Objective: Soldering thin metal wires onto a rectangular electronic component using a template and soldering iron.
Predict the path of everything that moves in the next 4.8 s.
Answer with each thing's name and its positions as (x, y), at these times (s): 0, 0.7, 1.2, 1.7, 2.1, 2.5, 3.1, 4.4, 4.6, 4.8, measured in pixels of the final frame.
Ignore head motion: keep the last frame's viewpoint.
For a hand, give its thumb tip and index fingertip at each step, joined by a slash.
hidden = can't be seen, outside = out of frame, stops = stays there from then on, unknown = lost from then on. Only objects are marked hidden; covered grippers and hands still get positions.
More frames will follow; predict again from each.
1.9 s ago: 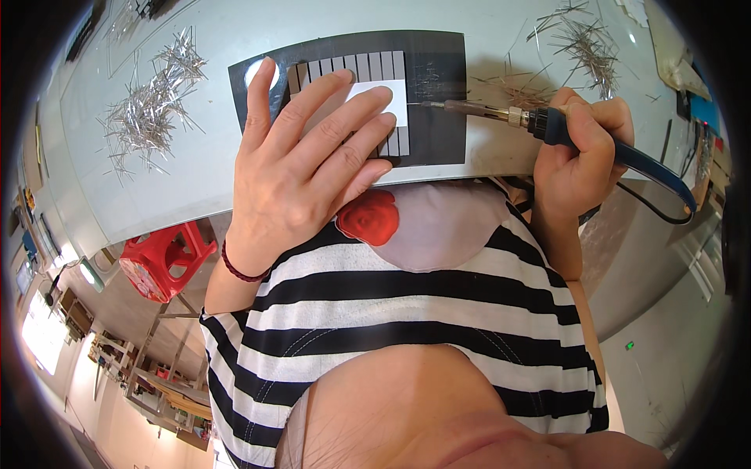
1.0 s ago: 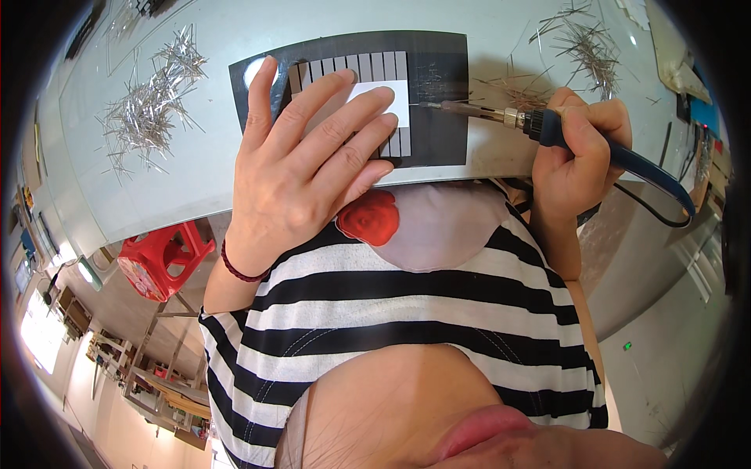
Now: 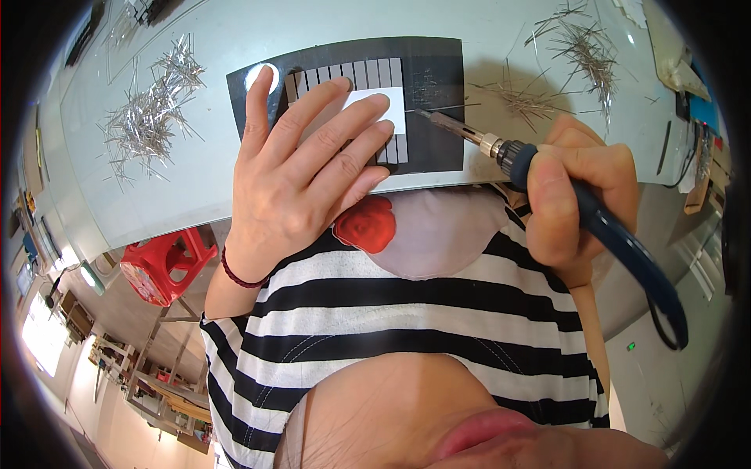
blue-handled soldering iron: (523, 165) (561, 150) (536, 161) (533, 158) (538, 148) (534, 162) (527, 169) (531, 150) (514, 154) (502, 155)
thin metal wire: hidden hidden hidden hidden hidden hidden hidden (258, 160) (281, 131) (270, 131)
right hand: (530, 160)/(553, 165) (581, 149)/(582, 153) (548, 153)/(565, 154) (554, 155)/(561, 157) (556, 135)/(560, 160) (557, 151)/(552, 168) (548, 165)/(549, 187) (558, 152)/(560, 147) (537, 157)/(548, 144) (524, 153)/(534, 142)

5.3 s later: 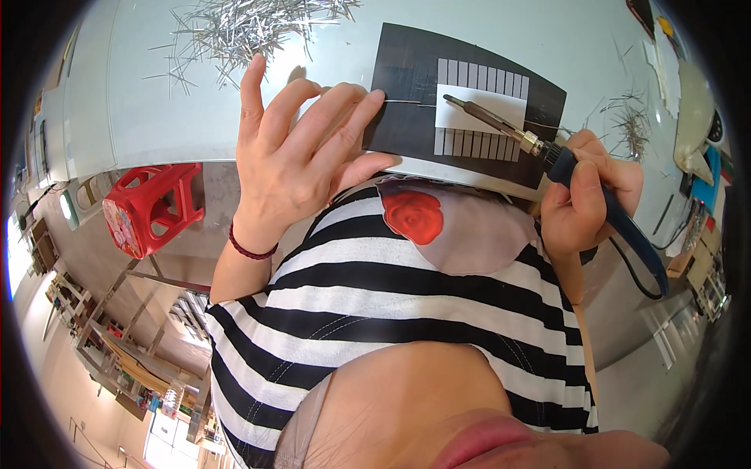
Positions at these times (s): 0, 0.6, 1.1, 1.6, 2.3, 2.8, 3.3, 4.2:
blue-handled soldering iron: (562, 165) (554, 167) (544, 163) (536, 158) hidden hidden (522, 151) (520, 152)
left hand: (390, 157)/(376, 99) (405, 162)/(381, 96) (410, 172)/(384, 104) (416, 163)/(392, 105) (415, 151)/(396, 107) (418, 151)/(396, 107) (420, 152)/(395, 107) (425, 159)/(358, 91)
right hand: (579, 165)/(578, 162) (569, 169)/(573, 161) (551, 157)/(566, 153) (546, 153)/(559, 156) unknown

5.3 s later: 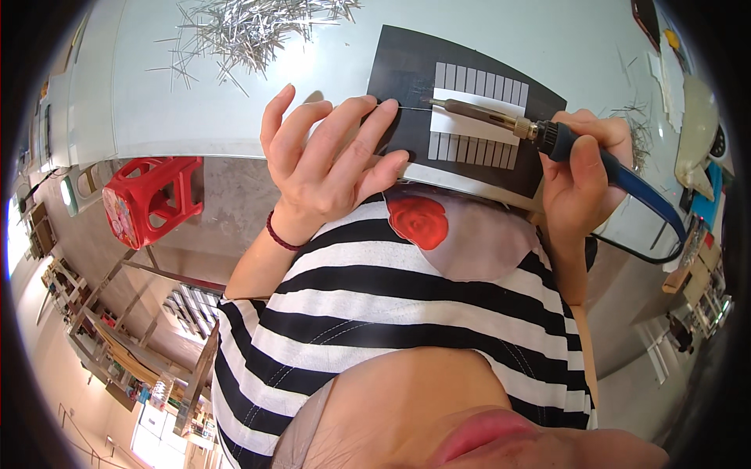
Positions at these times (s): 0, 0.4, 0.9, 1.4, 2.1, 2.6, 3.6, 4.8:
blue-handled soldering iron: (561, 142) (550, 154) (547, 148) (544, 146) (542, 182) (543, 165) (648, 136) (609, 144)
gray striped component with white band: (478, 115) (478, 115) (478, 115) (478, 115) (478, 115) (478, 115) (478, 115) outside
thin metal wire: (399, 107) (408, 106) (413, 105) (413, 104) (419, 127) (416, 113) (398, 104) hidden
left hand: (406, 148)/(386, 110) (409, 148)/(394, 108) (415, 154)/(402, 108) (416, 153)/(403, 107) (424, 182)/(403, 124) (421, 160)/(405, 109) (409, 154)/(393, 117) outside
right hand: (573, 139)/(569, 130) (544, 148)/(573, 139) (539, 146)/(567, 133) (548, 150)/(564, 136) (532, 182)/(568, 177) (533, 169)/(568, 156) (659, 168)/(664, 111) (596, 158)/(592, 142)

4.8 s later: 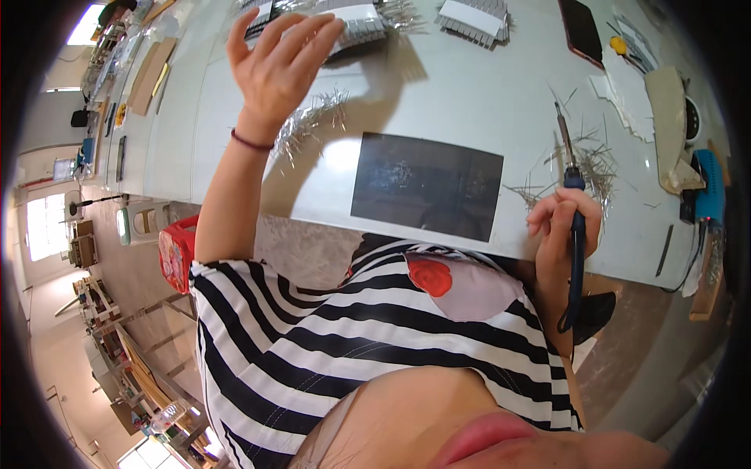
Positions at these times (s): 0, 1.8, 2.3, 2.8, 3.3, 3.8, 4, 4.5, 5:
blue-handled soldering iron: (574, 185) (540, 167) (573, 164) (561, 163) (553, 155) (555, 148) (551, 148) (555, 154) (580, 188)
left hand: (329, 34)/(339, 22) (453, 248)/(458, 191) (455, 237)/(456, 187) (456, 235)/(453, 190) (459, 238)/(459, 186) stops
right hand: (562, 203)/(559, 190) (517, 197)/(517, 180) (526, 193)/(543, 172) (518, 189)/(531, 170) (510, 184)/(525, 164) (509, 182)/(526, 158) (506, 182)/(524, 159) (518, 187)/(536, 153) (585, 194)/(584, 173)

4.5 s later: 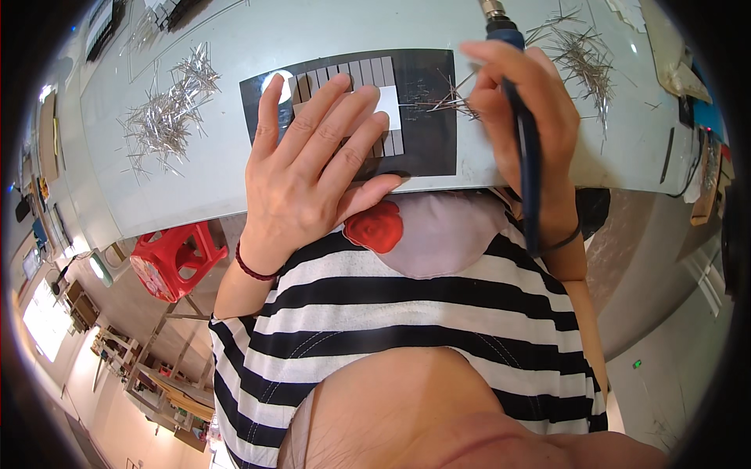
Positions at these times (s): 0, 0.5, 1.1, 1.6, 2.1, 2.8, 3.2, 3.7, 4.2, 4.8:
blue-handled soldering iron: (506, 42) (555, 89) (558, 122) (540, 119) (526, 131) (570, 126) (571, 119) (513, 106) (479, 112) (422, 126)
thin metal wire: hidden hidden hidden hidden hidden hidden hidden (262, 117) (288, 128) (292, 127)
right hand: (456, 97)/(476, 45) (564, 98)/(557, 66) (575, 104)/(580, 115) (553, 101)/(563, 110) (528, 117)/(561, 133) (576, 110)/(585, 105) (578, 112)/(572, 109) (546, 78)/(551, 109) (505, 78)/(517, 107) (428, 104)/(457, 108)

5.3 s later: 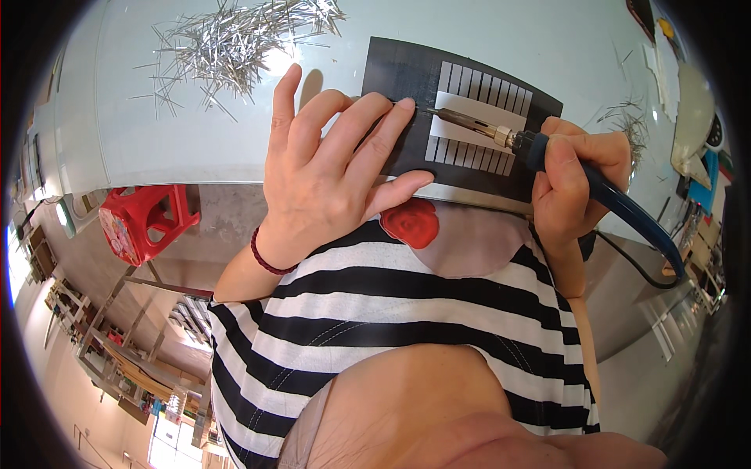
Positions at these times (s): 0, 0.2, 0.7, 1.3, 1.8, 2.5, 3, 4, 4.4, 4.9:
blue-handled soldering iron: (535, 150) (534, 153) (528, 158) (586, 147) (541, 167) (530, 160) (532, 143) (615, 131) (552, 112) (623, 134)
gray striped component with white band: (479, 120) (479, 120) (479, 120) (479, 120) (479, 120) (479, 120) (479, 120) (479, 120) (439, 109) (404, 141)
small bunch of thin metal wires: (550, 141) (550, 141) (550, 141) (550, 141) (550, 141) (550, 141) (550, 141) (550, 141) (522, 129) (560, 134)
thin metal wire: (399, 103) (401, 104) (394, 105) (394, 105) (392, 100) (380, 102) (380, 102) (372, 97) (372, 97) hidden
left hand: (427, 174)/(401, 105) (427, 174)/(398, 102) (424, 181)/(364, 87) (443, 202)/(442, 153) (420, 170)/(383, 102) (427, 185)/(380, 107) (425, 183)/(379, 110) (431, 193)/(414, 133) (430, 184)/(442, 144) (383, 176)/(404, 154)
right hand: (547, 142)/(567, 152) (550, 147)/(563, 157) (535, 146)/(560, 164) (593, 148)/(613, 140) (549, 149)/(567, 159) (540, 152)/(556, 159) (538, 125)/(563, 140) (625, 156)/(626, 109) (515, 137)/(526, 113) (589, 142)/(606, 120)

